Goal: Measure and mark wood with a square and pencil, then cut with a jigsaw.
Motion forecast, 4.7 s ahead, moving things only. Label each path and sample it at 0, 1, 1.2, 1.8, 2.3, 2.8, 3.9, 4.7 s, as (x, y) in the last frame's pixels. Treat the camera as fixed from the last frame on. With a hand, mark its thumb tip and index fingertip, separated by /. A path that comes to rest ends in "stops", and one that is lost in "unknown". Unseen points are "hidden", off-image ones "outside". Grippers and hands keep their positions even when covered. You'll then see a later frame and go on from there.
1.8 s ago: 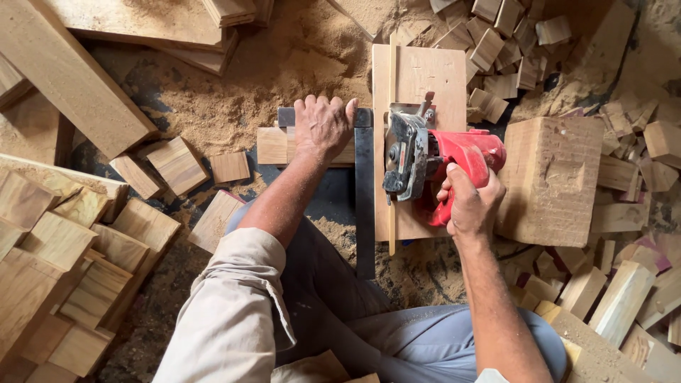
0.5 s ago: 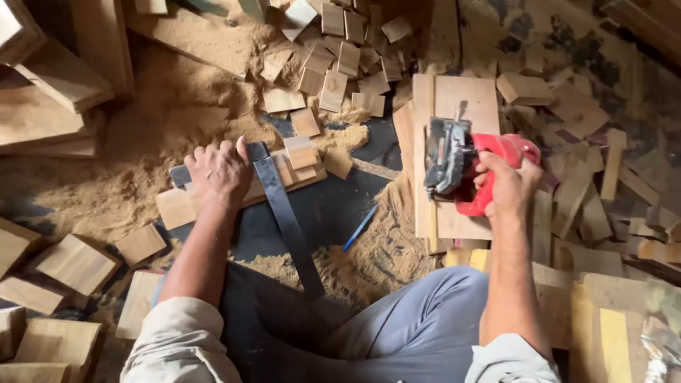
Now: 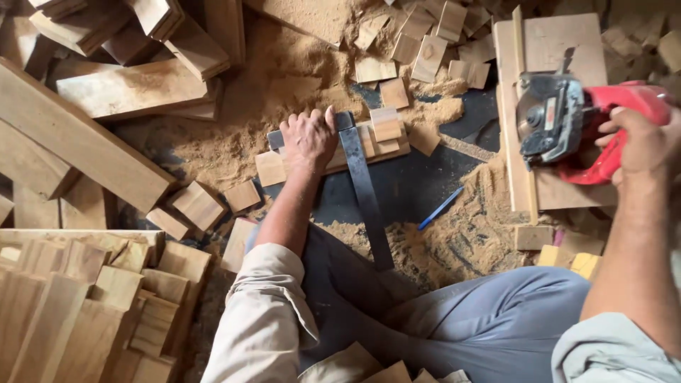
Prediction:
red power saw with wooden base plate: (569, 119) (487, 151) (426, 167) (415, 167) (412, 158) (411, 155) (400, 129) (390, 86)
wooden plank with notched ends: (328, 152) (322, 155) (319, 158) (313, 159) (312, 159) (310, 159) (305, 157) (303, 155)
right hand: (619, 116)/(617, 113) (517, 156)/(517, 151) (458, 170)/(460, 157) (435, 178)/(432, 182) (433, 171)/(430, 178) (431, 165)/(429, 170) (419, 132)/(418, 134) (407, 76)/(408, 79)

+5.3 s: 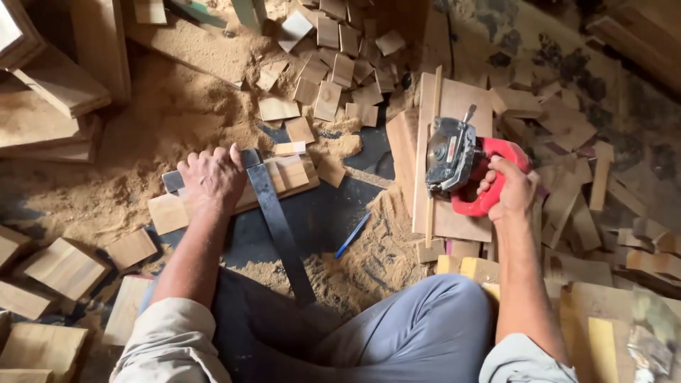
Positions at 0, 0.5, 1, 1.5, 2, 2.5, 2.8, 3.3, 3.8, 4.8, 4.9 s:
red power saw with wooden base plate: (466, 162) (449, 148) (406, 129) stops
black metal try square: (268, 199) (264, 203) (266, 203) (268, 190) (277, 159) (321, 147) (290, 157) (293, 152) (301, 186) (302, 181) (300, 181)
wooden plank with notched ends: (229, 191) (231, 194) (226, 195) (227, 182) (202, 178) (60, 234) outside outside outside outside outside
left hand: (234, 148)/(222, 162) (230, 146)/(218, 161) (231, 148)/(220, 162) (230, 134)/(224, 149) (230, 150)/(225, 134) (99, 230)/(53, 211) outside outside outside outside outside
right hand: (495, 157)/(493, 155) (480, 143)/(484, 138) (290, 151)/(295, 130) (343, 104)/(342, 116) (289, 204)/(298, 204) (317, 180)/(323, 184) (297, 203)/(308, 206) (299, 198)/(304, 201) (306, 231)/(312, 228) (292, 236)/(304, 232) (291, 235)/(302, 233)

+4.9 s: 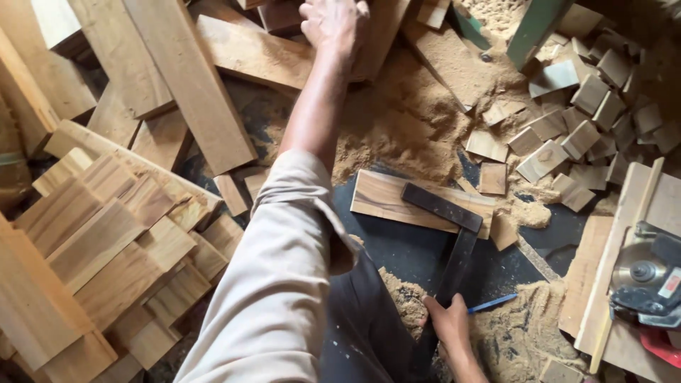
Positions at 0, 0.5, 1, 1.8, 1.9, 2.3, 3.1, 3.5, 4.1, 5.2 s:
black metal try square: (462, 252) (468, 260) (467, 268) (462, 254) (469, 255) (474, 250) (475, 254) (476, 254) (483, 256) (478, 251)
plain wooden plank: hidden (382, 158) (315, 208) stops
plain wooden plank: (383, 37) (383, 37) (383, 37) (443, 12) (417, 74) (322, 152) (313, 146) stops
plain wooden plank: hidden hidden hidden hidden hidden hidden (282, 66) (283, 124) (291, 105) (291, 105)
left hand: (363, 7)/(339, 7) (343, 187)/(326, 150) (335, 102)/(311, 68) (404, 49)/(394, 7) (384, 114)/(373, 65) (321, 121)/(296, 83) (272, 143)/(254, 110) (257, 176)/(261, 146) unknown
right hand: (425, 297)/(435, 300) (437, 306)/(439, 307) (432, 306)/(437, 309) (423, 305)/(441, 307) (428, 303)/(444, 304) (435, 298)/(445, 300) (438, 304)/(450, 306) (441, 301)/(451, 299) (438, 305)/(448, 307) (453, 297)/(457, 302)

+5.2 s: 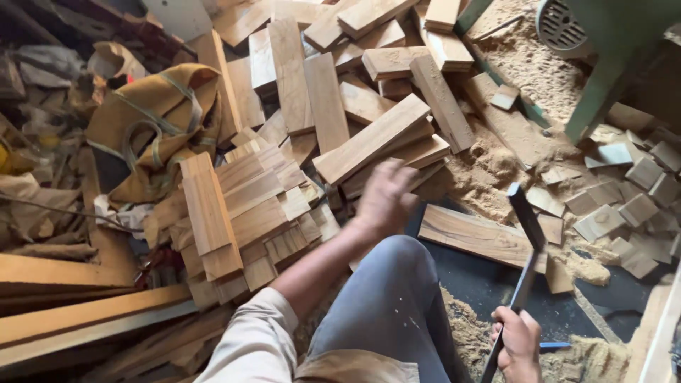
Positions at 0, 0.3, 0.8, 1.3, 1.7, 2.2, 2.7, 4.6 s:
black metal try square: (529, 271) (536, 263) (537, 274) (571, 290) (598, 249) (625, 304) (595, 293) (600, 297)
plain wooden plank: (372, 138) (372, 138) (372, 138) (372, 138) (409, 142) (484, 244) (502, 242) (507, 228)
left hand: (406, 194)/(411, 171) (504, 224)/(514, 206) (521, 240)/(521, 211) (454, 155)/(446, 126) (410, 152)/(410, 126) (476, 260)/(505, 226) (542, 259)/(543, 215) outside
right hand: (497, 309)/(501, 315) (495, 316)/(503, 328) (503, 323)/(516, 328) (521, 310)/(530, 318) (533, 283)/(539, 294) (551, 318)/(561, 329) (543, 316)/(552, 326) (540, 301)/(553, 310)

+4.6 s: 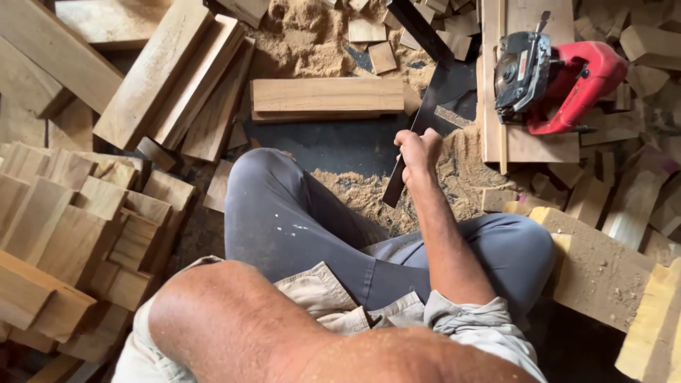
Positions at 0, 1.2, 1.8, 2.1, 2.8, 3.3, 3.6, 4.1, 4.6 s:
red power saw with wooden base plate: (543, 83) (543, 83) (543, 83) (543, 83) (543, 83) (543, 83) (563, 69) (524, 78) (439, 124)
black metal try square: (434, 98) (434, 97) (421, 97) (400, 104) (388, 104) (385, 114) (382, 115) stops
plain wooden plank: (328, 95) (328, 95) (328, 95) (358, 93) (352, 97) (350, 101) (347, 99) (341, 99) (319, 99)
right hand: (400, 135)/(412, 135) (404, 137)/(415, 138) (404, 146)/(413, 146) (396, 151)/(406, 147) (379, 144)/(399, 144) (589, 77)/(632, 72) (614, 55)/(635, 47) (547, 82)/(548, 80) (459, 125)/(465, 114)

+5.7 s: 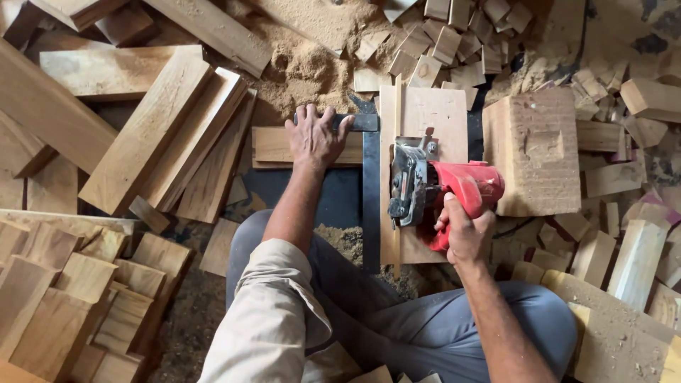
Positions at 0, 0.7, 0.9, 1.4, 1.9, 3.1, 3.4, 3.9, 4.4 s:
red power saw with wooden base plate: (431, 183) (429, 176) (428, 176) (428, 175) (425, 174) (424, 164) (421, 161) (420, 150) (418, 140)
right hand: (449, 195)/(445, 200) (451, 190)/(448, 190) (451, 189)/(448, 190) (449, 188)/(447, 187) (450, 187)/(450, 183) (449, 178)/(447, 180) (449, 172)/(445, 173) (447, 159)/(442, 164) (447, 147)/(444, 153)

